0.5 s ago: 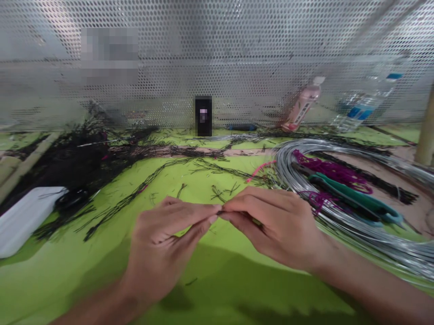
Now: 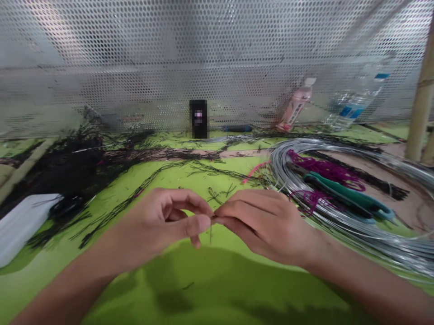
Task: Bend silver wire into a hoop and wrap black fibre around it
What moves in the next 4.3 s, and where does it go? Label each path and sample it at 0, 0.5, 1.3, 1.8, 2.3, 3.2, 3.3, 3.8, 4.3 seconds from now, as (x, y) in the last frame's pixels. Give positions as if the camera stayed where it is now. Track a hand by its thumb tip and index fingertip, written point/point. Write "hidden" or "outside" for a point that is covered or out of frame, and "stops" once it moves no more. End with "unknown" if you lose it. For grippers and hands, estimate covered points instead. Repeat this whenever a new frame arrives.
right hand: (219, 217)/(221, 222) (226, 215)/(223, 220) (223, 220)/(227, 228) (235, 230)/(221, 225) (216, 216)/(217, 221) (220, 218)/(215, 216) (217, 214)/(217, 219) (219, 219)/(214, 216) (213, 213)/(219, 215)

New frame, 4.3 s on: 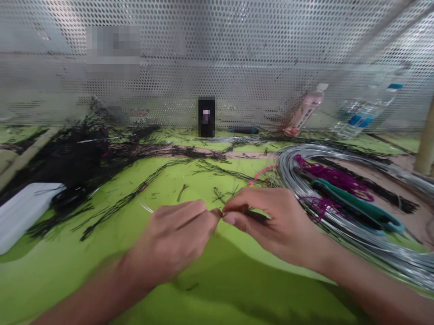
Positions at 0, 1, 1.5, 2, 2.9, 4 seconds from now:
left hand: (217, 215)/(212, 231) (217, 215)/(211, 229) (216, 220)/(210, 242) (214, 214)/(211, 228) (214, 219)/(209, 231) (212, 218)/(210, 233)
right hand: (225, 213)/(230, 215) (241, 217)/(228, 218) (222, 214)/(228, 228) (239, 224)/(228, 215) (232, 228)/(228, 222) (237, 226)/(230, 218)

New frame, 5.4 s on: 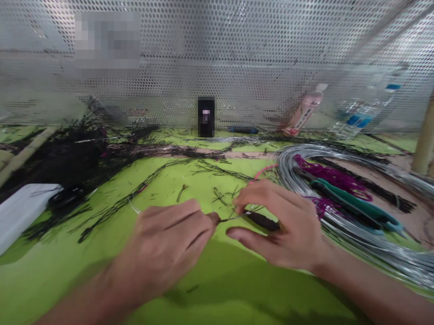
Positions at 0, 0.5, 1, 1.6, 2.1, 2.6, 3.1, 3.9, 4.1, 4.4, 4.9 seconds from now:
silver wire hoop with black fibre: (225, 219) (222, 221) (220, 216) (218, 221) (219, 218) (220, 221) (220, 222) (219, 214) (222, 215) (223, 211) (220, 216)
left hand: (214, 218)/(210, 232) (211, 220)/(212, 236) (212, 211)/(208, 219) (214, 223)/(213, 221) (217, 220)/(225, 218) (218, 222)/(222, 227) (210, 221)/(209, 227) (218, 212)/(208, 184) (213, 214)/(219, 203) (208, 221)/(222, 228) (209, 216)/(211, 221)
right hand: (227, 225)/(234, 217) (233, 221)/(227, 221) (232, 217)/(226, 216) (232, 218)/(231, 229) (233, 219)/(225, 224) (232, 220)/(224, 226) (233, 222)/(225, 226) (229, 215)/(223, 221) (230, 216)/(224, 221) (232, 212)/(226, 220) (229, 220)/(225, 226)

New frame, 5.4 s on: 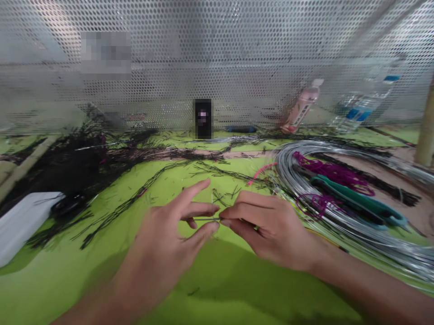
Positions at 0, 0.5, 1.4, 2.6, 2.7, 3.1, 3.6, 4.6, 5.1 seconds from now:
silver wire hoop with black fibre: (216, 218) (225, 219) (218, 226) (222, 217) (222, 220) (217, 226) (217, 227) (218, 222) (219, 231)
right hand: (226, 220)/(222, 224) (229, 216)/(227, 225) (227, 229)/(223, 236) (230, 217)/(229, 225) (231, 218)/(228, 225) (229, 224)/(225, 232) (228, 225)/(226, 233) (230, 224)/(225, 229) (232, 229)/(225, 234)

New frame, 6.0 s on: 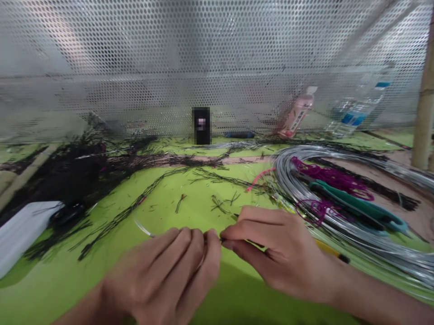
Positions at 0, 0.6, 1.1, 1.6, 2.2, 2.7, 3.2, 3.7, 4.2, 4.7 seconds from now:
silver wire hoop with black fibre: (221, 239) (213, 242) (210, 247) (216, 237) (218, 242) (218, 249) (220, 249) (224, 239) (222, 233) (224, 237)
left hand: (205, 259)/(220, 240) (212, 243)/(211, 225) (209, 246)/(205, 250) (211, 236)/(212, 245) (211, 242)/(211, 261) (221, 252)/(215, 265) (221, 258)/(214, 273) (200, 267)/(221, 248) (213, 238)/(216, 241) (202, 245)/(221, 244)
right hand: (228, 236)/(226, 246) (231, 237)/(216, 249) (237, 246)/(217, 254) (236, 234)/(223, 246) (237, 240)/(225, 247) (234, 242)/(228, 255) (237, 241)/(229, 252) (232, 237)/(230, 245) (228, 230)/(224, 233) (228, 233)/(227, 243)

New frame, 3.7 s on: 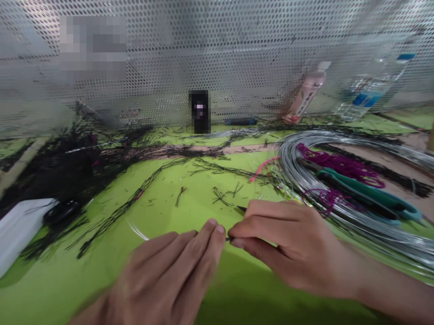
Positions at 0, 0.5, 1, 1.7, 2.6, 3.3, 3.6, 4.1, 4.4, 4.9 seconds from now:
left hand: (202, 268)/(225, 247) (215, 235)/(218, 237) (204, 243)/(225, 241) (210, 245)/(216, 256) (215, 240)/(215, 254) (214, 238)/(217, 254) (223, 240)/(222, 252) (213, 240)/(206, 267) (213, 241)/(215, 256) (211, 241)/(219, 254)
right hand: (237, 235)/(235, 244) (231, 227)/(227, 229) (232, 230)/(230, 241) (233, 237)/(228, 234) (240, 247)/(235, 251) (230, 231)/(230, 234) (235, 233)/(223, 236) (222, 244)/(225, 243) (225, 238)/(227, 242) (228, 227)/(233, 250)

